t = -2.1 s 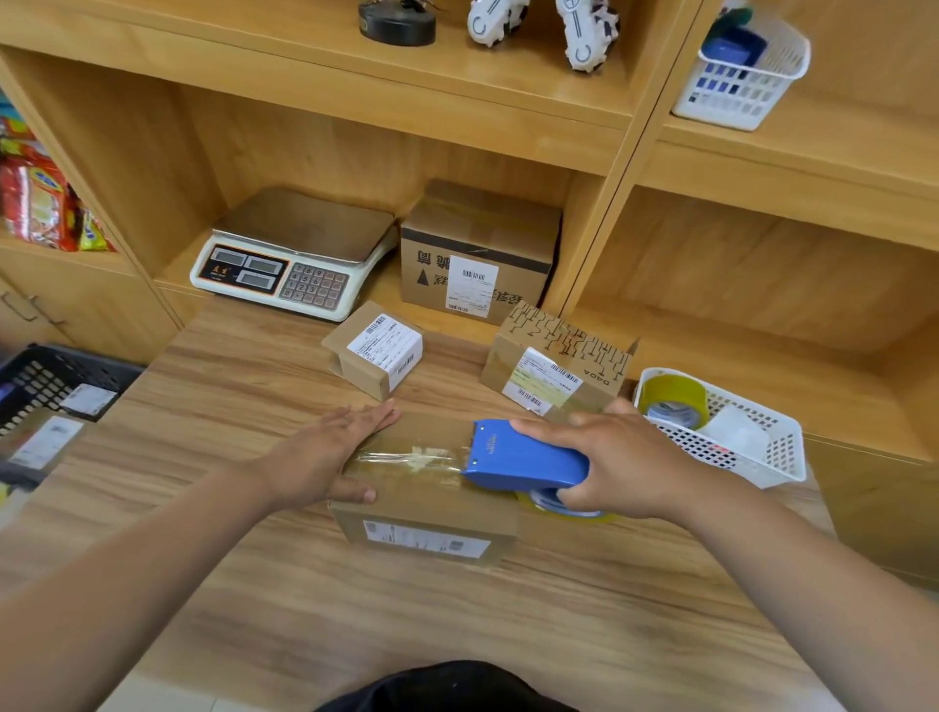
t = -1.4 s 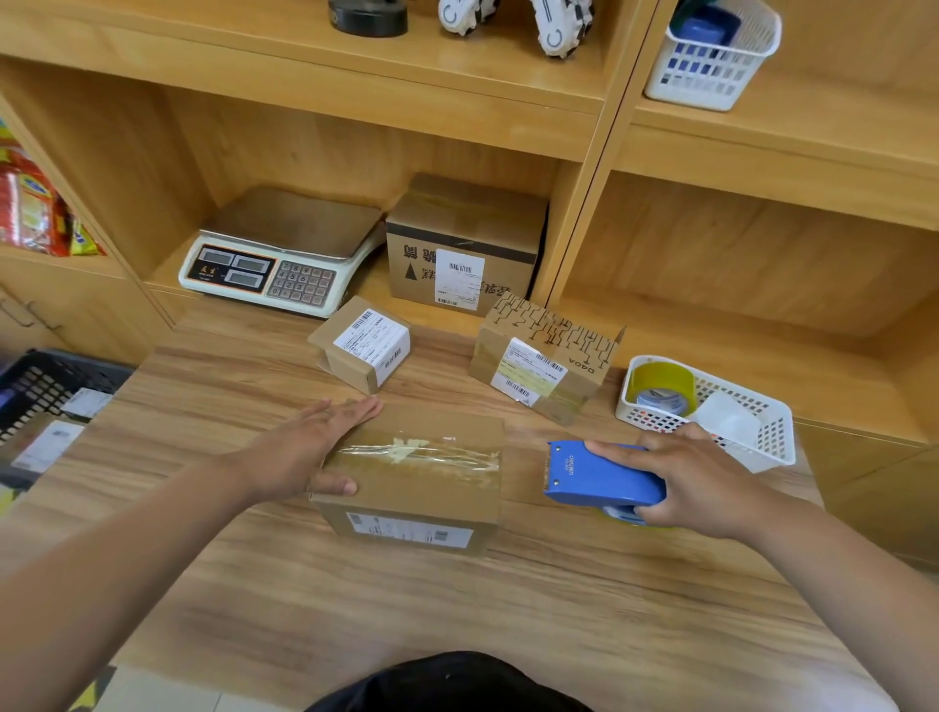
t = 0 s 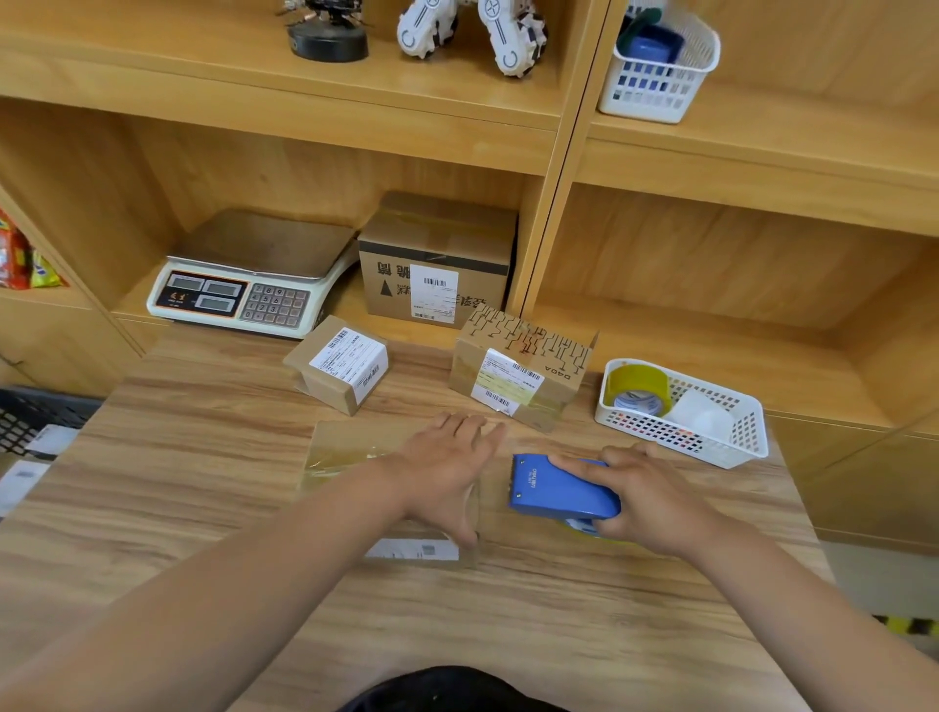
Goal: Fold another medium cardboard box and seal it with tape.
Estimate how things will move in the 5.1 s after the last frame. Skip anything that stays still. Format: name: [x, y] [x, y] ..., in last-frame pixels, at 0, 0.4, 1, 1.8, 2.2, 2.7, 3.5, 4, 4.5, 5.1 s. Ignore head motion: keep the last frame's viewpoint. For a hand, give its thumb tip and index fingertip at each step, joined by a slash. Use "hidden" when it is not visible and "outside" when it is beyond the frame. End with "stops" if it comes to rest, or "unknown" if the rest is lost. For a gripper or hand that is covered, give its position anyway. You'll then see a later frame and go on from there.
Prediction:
medium cardboard box with white label: [386, 484] [433, 481] [370, 489] [374, 478] stops
blue tape dispenser: [568, 492] [550, 457] [395, 437] [538, 433] [572, 447] [579, 452] [538, 471] [525, 472] [533, 475] [569, 497]
left hand: [482, 540]/[508, 413] [443, 521]/[455, 362] [348, 497]/[332, 366] [338, 502]/[347, 393] [362, 483]/[366, 385] [485, 416]/[485, 423] [479, 428]/[475, 432] [464, 459]/[460, 457] [461, 453]/[460, 455] [466, 422]/[479, 440]
right hand: [567, 518]/[547, 448] [551, 489]/[526, 403] [398, 432]/[350, 379] [539, 459]/[506, 393] [572, 470]/[548, 404] [585, 471]/[558, 409] [548, 476]/[509, 418] [532, 469]/[496, 420] [528, 473]/[499, 424] [586, 531]/[550, 471]

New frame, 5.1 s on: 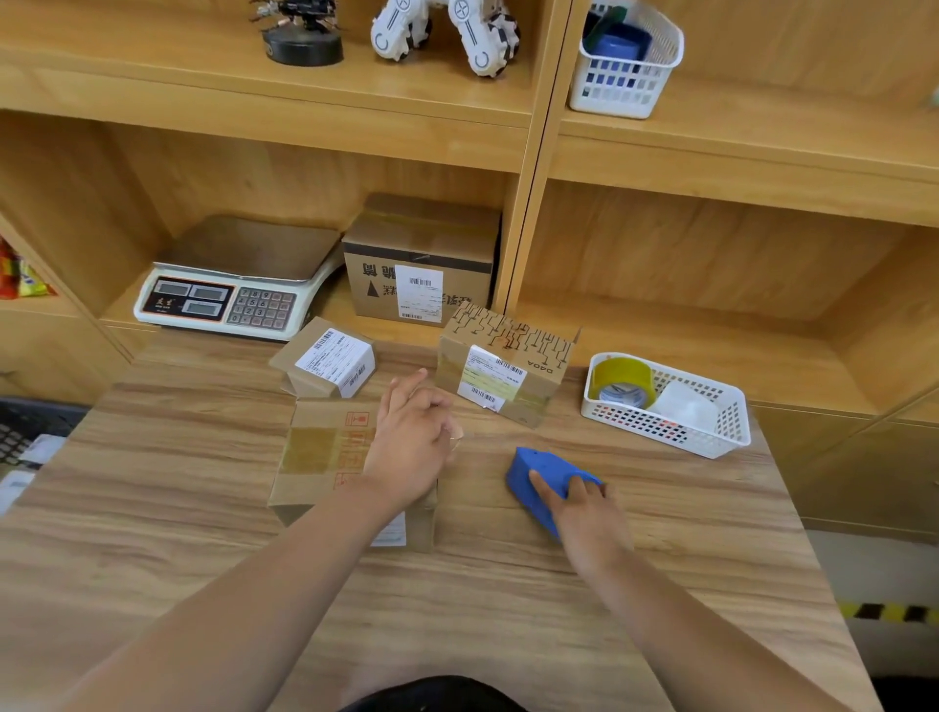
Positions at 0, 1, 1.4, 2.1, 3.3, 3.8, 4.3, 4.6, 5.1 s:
medium cardboard box with white label: [355, 473] [354, 468] [355, 469] [353, 471] [378, 472] [377, 470] stops
left hand: [444, 416]/[458, 434] [420, 445]/[424, 395] [399, 429]/[388, 394] [396, 430]/[392, 396] [395, 507]/[339, 390] [391, 445]/[340, 383] [355, 393]/[336, 389] [331, 392]/[338, 385] [338, 404]/[326, 388]
right hand: [568, 522]/[532, 463] [469, 440]/[467, 462] [446, 453]/[447, 472] [434, 463]/[444, 438] [387, 465]/[431, 456] [375, 484]/[432, 456] [370, 451]/[420, 426] [386, 408]/[420, 404] [362, 394]/[393, 374]

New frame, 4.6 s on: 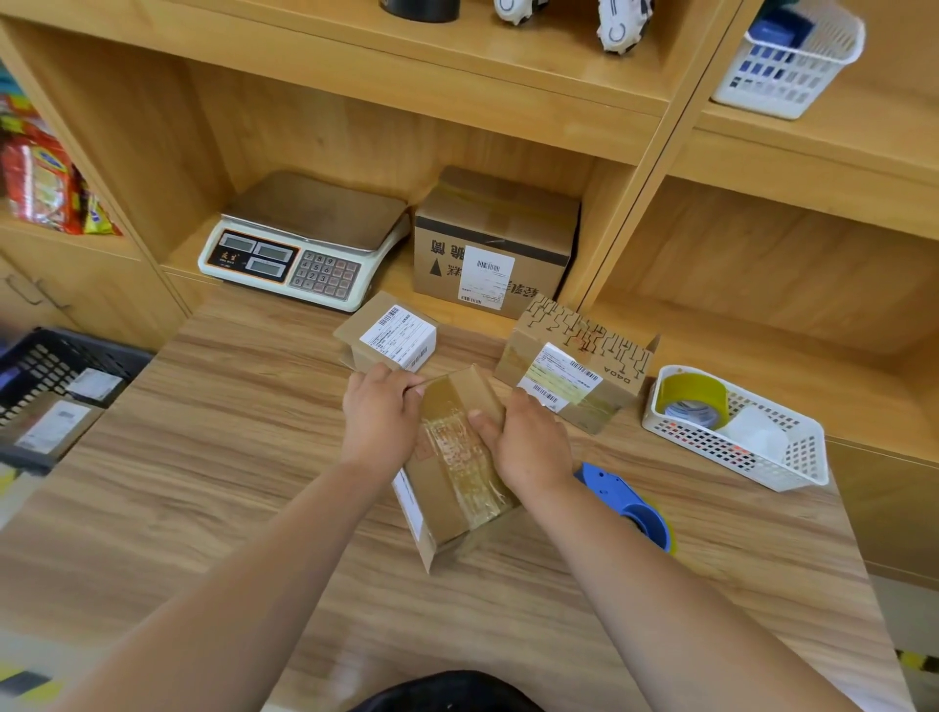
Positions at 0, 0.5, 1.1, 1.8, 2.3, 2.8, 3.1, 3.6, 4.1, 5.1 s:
medium cardboard box with white label: [455, 467] [451, 461] [450, 462] [452, 463] [449, 459] [459, 468] [457, 484] [421, 461] [425, 468] [442, 468]
left hand: [418, 381]/[423, 374] [422, 394]/[408, 374] [394, 378]/[409, 393] [406, 378]/[402, 401] [404, 373]/[395, 405] [393, 379]/[400, 399] [362, 413]/[372, 437] [401, 409]/[387, 382] [385, 440]/[367, 398] [416, 509]/[405, 458]
right hand: [473, 405]/[503, 404] [449, 387]/[479, 368] [412, 374]/[468, 367] [424, 364]/[464, 365] [462, 470]/[497, 411] [451, 548]/[548, 421] [461, 525]/[552, 381] [411, 492]/[468, 394] [434, 447]/[479, 398] [466, 474]/[476, 465]

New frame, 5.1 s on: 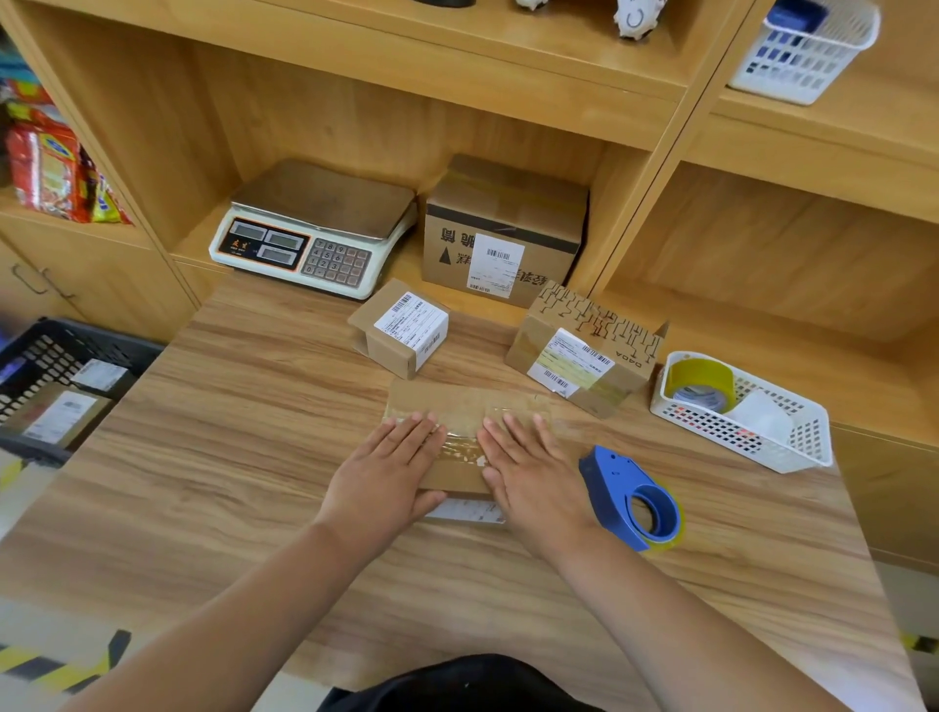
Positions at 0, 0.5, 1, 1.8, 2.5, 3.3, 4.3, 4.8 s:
medium cardboard box with white label: [464, 448] [465, 450] [466, 450] [465, 450] [472, 452] [472, 451] [416, 434] [379, 432]
left hand: [440, 486]/[426, 438] [461, 489]/[438, 440] [468, 488]/[440, 431] [418, 490]/[405, 433] [443, 423]/[372, 383] [391, 405]/[392, 419] [310, 414]/[318, 407] [379, 389]/[371, 407]
right hand: [489, 452]/[495, 446] [478, 471]/[499, 414] [461, 478]/[480, 426] [467, 489]/[469, 449] [512, 433]/[551, 422] [539, 414]/[548, 435] [496, 412]/[513, 420] [419, 409]/[476, 405]

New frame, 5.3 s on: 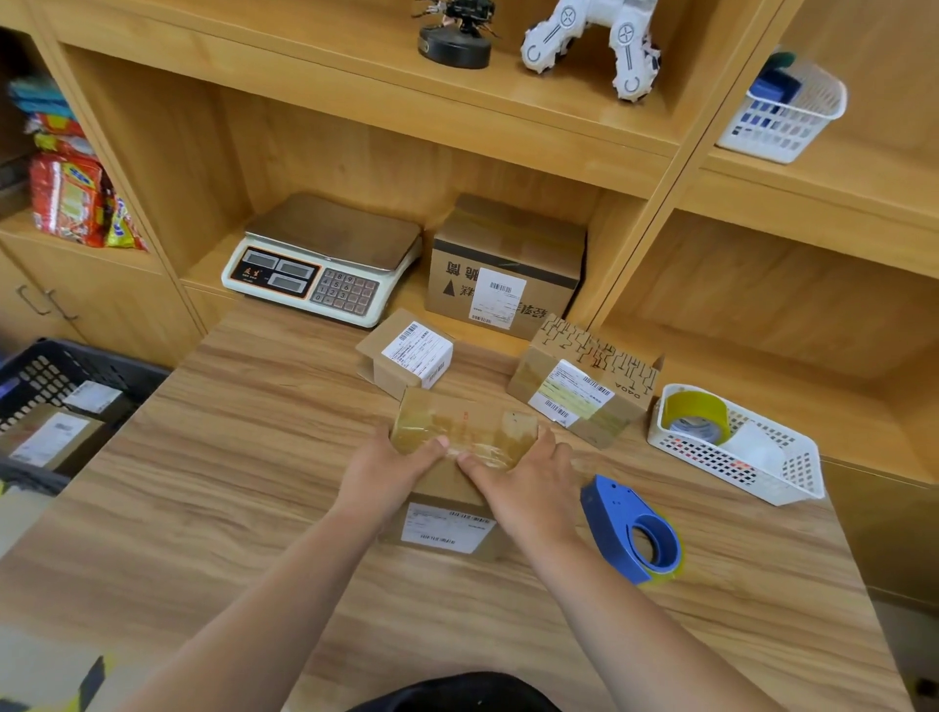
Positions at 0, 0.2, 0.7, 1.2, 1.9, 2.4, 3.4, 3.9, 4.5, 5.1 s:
medium cardboard box with white label: [459, 473] [459, 470] [462, 468] [461, 469] [463, 473] [466, 472] [469, 469] [437, 455] [376, 451] [353, 458]
left hand: [445, 436]/[416, 434] [452, 431]/[401, 419] [458, 408]/[403, 403] [469, 416]/[405, 407] [418, 411]/[414, 422] [402, 406]/[408, 428] [474, 495]/[431, 448] [441, 455]/[393, 441] [321, 442]/[307, 406] [271, 436]/[287, 420]
right hand: [461, 447]/[546, 420] [457, 435]/[545, 399] [470, 414]/[512, 400] [477, 424]/[510, 400] [504, 443]/[537, 396] [537, 429]/[537, 413] [480, 467]/[510, 445] [512, 495]/[531, 440] [426, 497]/[440, 440] [377, 514]/[386, 459]

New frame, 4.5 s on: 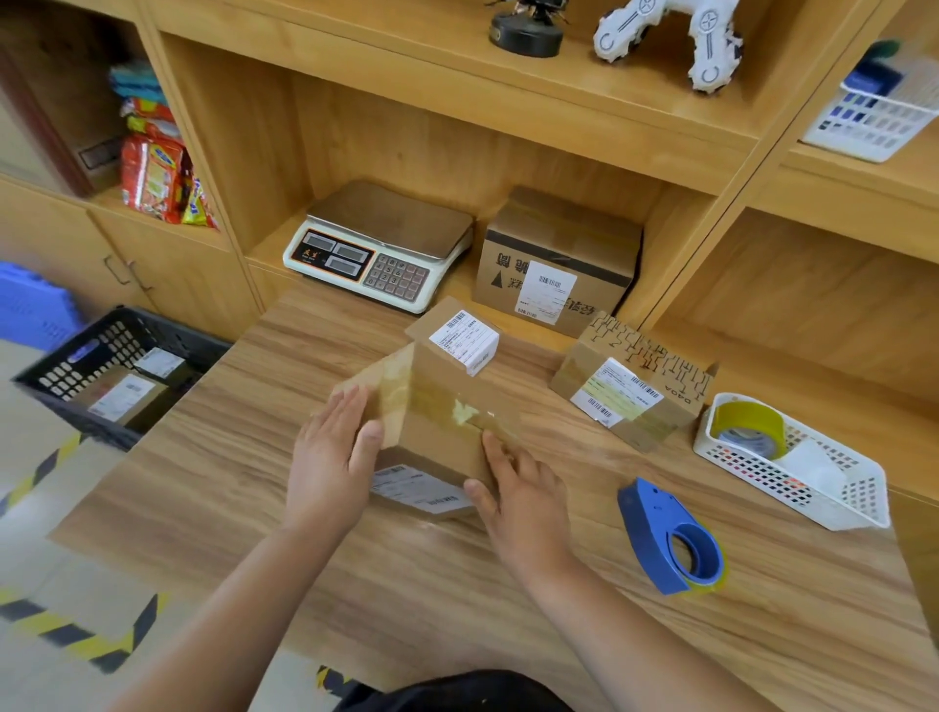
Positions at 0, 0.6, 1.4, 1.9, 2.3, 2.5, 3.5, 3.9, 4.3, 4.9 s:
medium cardboard box with white label: [425, 430] [401, 436] [402, 433] [401, 437] [401, 437] [402, 440] [433, 450] stops
left hand: [378, 415]/[363, 381] [328, 408]/[342, 394] [372, 442]/[373, 431] [394, 477]/[380, 433] [397, 474]/[379, 429] [391, 474]/[373, 421] [396, 474]/[370, 444] [394, 502]/[377, 443] [389, 506]/[374, 453] [378, 441]/[377, 433]
right hand: [472, 479]/[486, 426] [420, 492]/[432, 440] [394, 503]/[406, 417] [399, 493]/[427, 423] [394, 487]/[436, 422] [412, 482]/[461, 429] [459, 501]/[479, 453] [459, 503]/[445, 450] [490, 509]/[485, 467] [469, 475]/[487, 450]

